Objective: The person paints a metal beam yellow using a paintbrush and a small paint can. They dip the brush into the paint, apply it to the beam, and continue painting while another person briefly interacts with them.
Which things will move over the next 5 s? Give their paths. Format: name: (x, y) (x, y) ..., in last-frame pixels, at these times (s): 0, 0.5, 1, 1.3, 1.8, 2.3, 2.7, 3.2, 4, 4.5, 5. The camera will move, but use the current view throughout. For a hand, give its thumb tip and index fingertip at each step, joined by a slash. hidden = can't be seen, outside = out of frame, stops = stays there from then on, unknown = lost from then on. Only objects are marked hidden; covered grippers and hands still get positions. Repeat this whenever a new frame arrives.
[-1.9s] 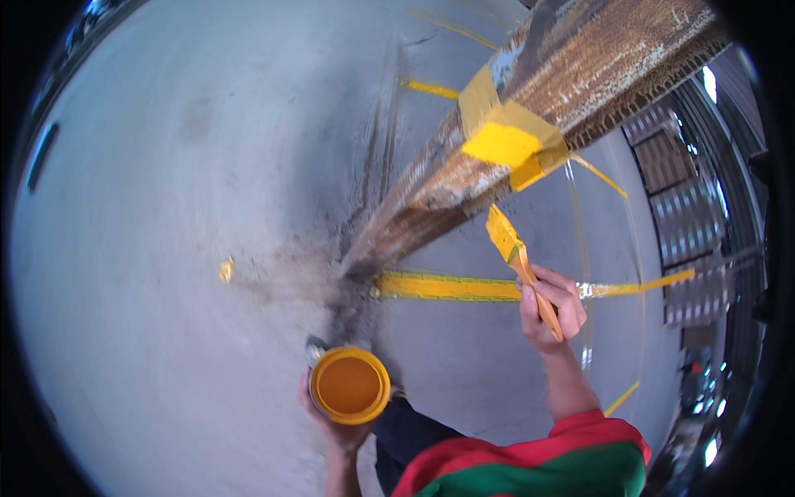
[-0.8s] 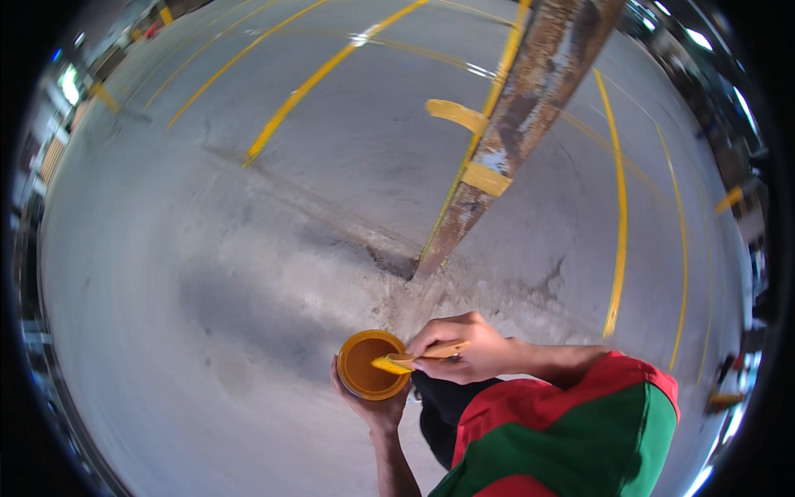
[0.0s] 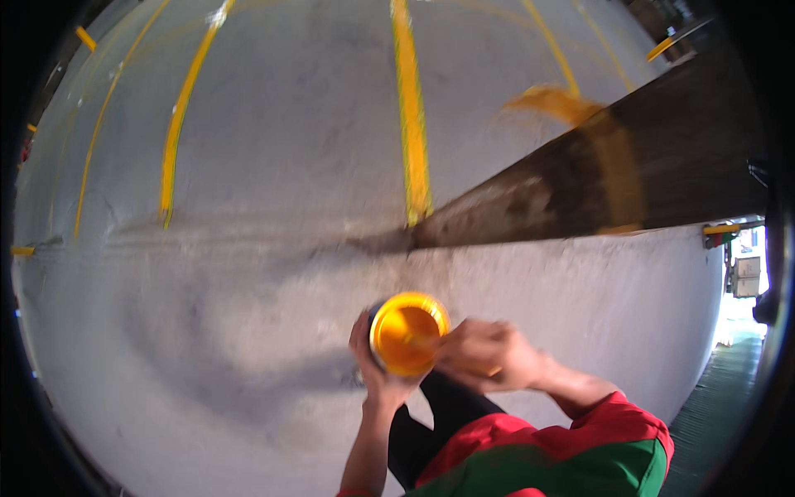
small can of yellow paint: (409, 334) (420, 289) (450, 302) (491, 308) (502, 283) (481, 280) (396, 287) (347, 287) (336, 283) (328, 279) (339, 288)
wooden-handled paintbrush: (441, 348) (485, 304) (512, 352) (550, 339) (561, 311) (591, 257) (573, 276) (594, 283) (551, 293) (565, 302) (551, 269)
left hand: (435, 356)/(365, 319) (429, 318)/(395, 256) (450, 342)/(432, 263) (484, 348)/(478, 270) (494, 328)/(494, 249) (474, 329)/(467, 248) (407, 333)/(376, 252) (357, 335)/(328, 255) (347, 333)/(316, 250) (340, 329)/(306, 248) (357, 337)/(325, 259)
right hand: (454, 363)/(448, 356) (493, 308)/(504, 301) (519, 380)/(520, 374) (572, 359)/(574, 346) (580, 330)/(584, 317) (589, 291)/(601, 285) (551, 303)/(569, 310) (577, 307)/(586, 308) (522, 312)/(549, 324) (536, 315)/(555, 328) (516, 303)/(538, 311)

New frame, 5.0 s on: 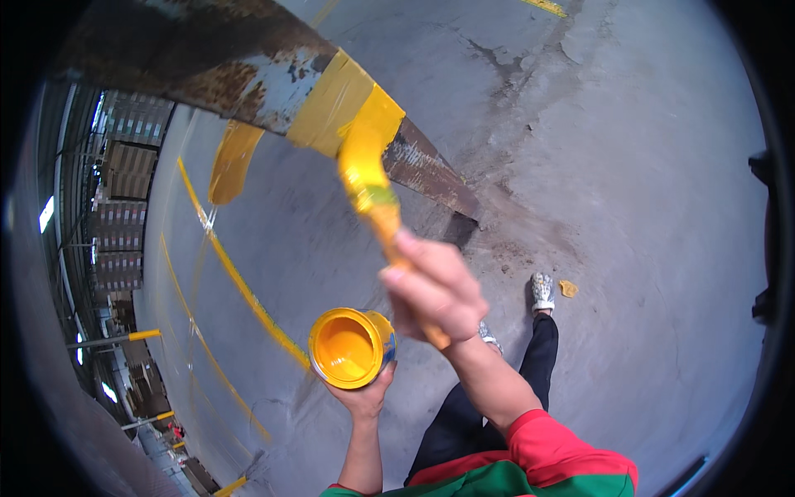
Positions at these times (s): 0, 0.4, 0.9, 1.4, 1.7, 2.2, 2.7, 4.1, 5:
small can of yellow paint: (349, 348) (309, 330) (281, 355) (286, 374) hidden hidden hidden (321, 265) (310, 233)
wooden-handled paintbrush: (386, 224) (483, 167) (481, 157) (484, 173) (521, 169) (549, 206) (516, 217) (411, 268) (353, 238)
left hand: (391, 368)/(327, 339) (338, 338)/(295, 332) (301, 342)/(265, 345) (297, 352)/(263, 361) (291, 358)/(262, 366) (273, 382)/(256, 396) (248, 370)/(235, 380) (340, 299)/(302, 239) (307, 267)/(310, 205)
right hand: (394, 280)/(399, 278) (497, 220)/(520, 201) (525, 192)/(526, 166) (540, 199)/(535, 176) (565, 199)/(569, 170) (590, 219)/(594, 192) (536, 265)/(561, 225) (383, 313)/(388, 320) (344, 250)/(319, 253)

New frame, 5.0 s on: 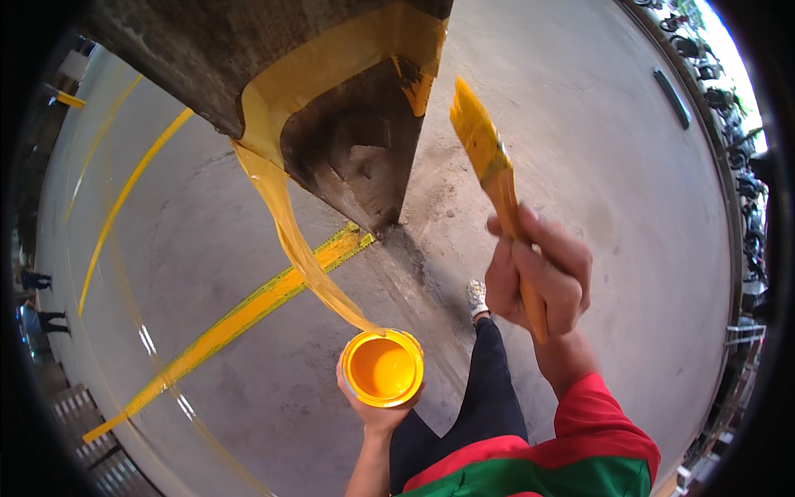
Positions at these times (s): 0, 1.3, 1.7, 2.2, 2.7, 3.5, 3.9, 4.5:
small can of yellow paint: (383, 368) (388, 370) (391, 371) (391, 371) (391, 375) (369, 389) stops
wooden-handled paintbrush: (501, 193) (441, 191) (442, 187) (411, 163) (443, 145) (434, 190) (416, 166) (413, 185)
left hand: (425, 385)/(346, 354) (427, 391)/(352, 359) (428, 391)/(354, 360) (429, 391)/(354, 360) (427, 396)/(351, 363) (411, 404)/(333, 378) stops
right hand: (495, 235)/(513, 242) (443, 209)/(461, 227) (441, 203)/(455, 220) (413, 180)/(421, 195) (440, 160)/(446, 170) (449, 232)/(475, 226) (448, 205)/(460, 196) (431, 226)/(452, 220)

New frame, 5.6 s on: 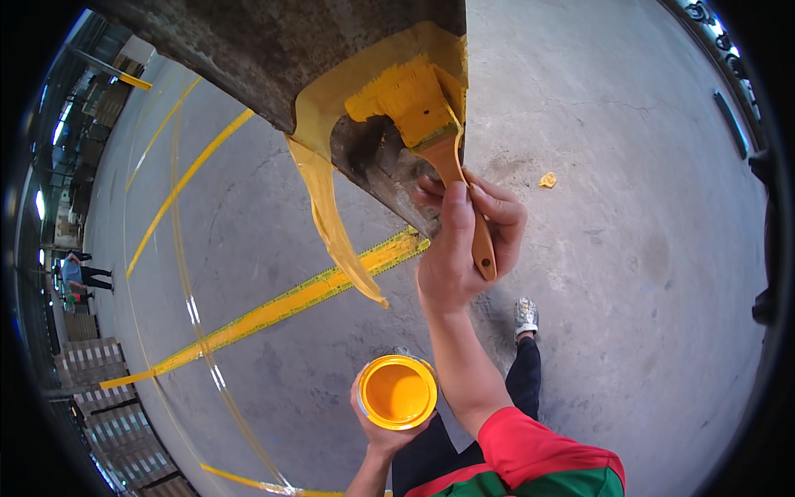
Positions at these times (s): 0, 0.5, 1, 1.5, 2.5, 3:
wooden-handled paintbrush: (443, 159) (441, 176) (430, 181) (468, 189) (393, 191) (414, 193)
right hand: (460, 194)/(471, 192) (460, 203)/(471, 208) (448, 207)/(461, 215) (500, 229)/(507, 240) (405, 207)/(420, 218) (434, 221)/(447, 234)

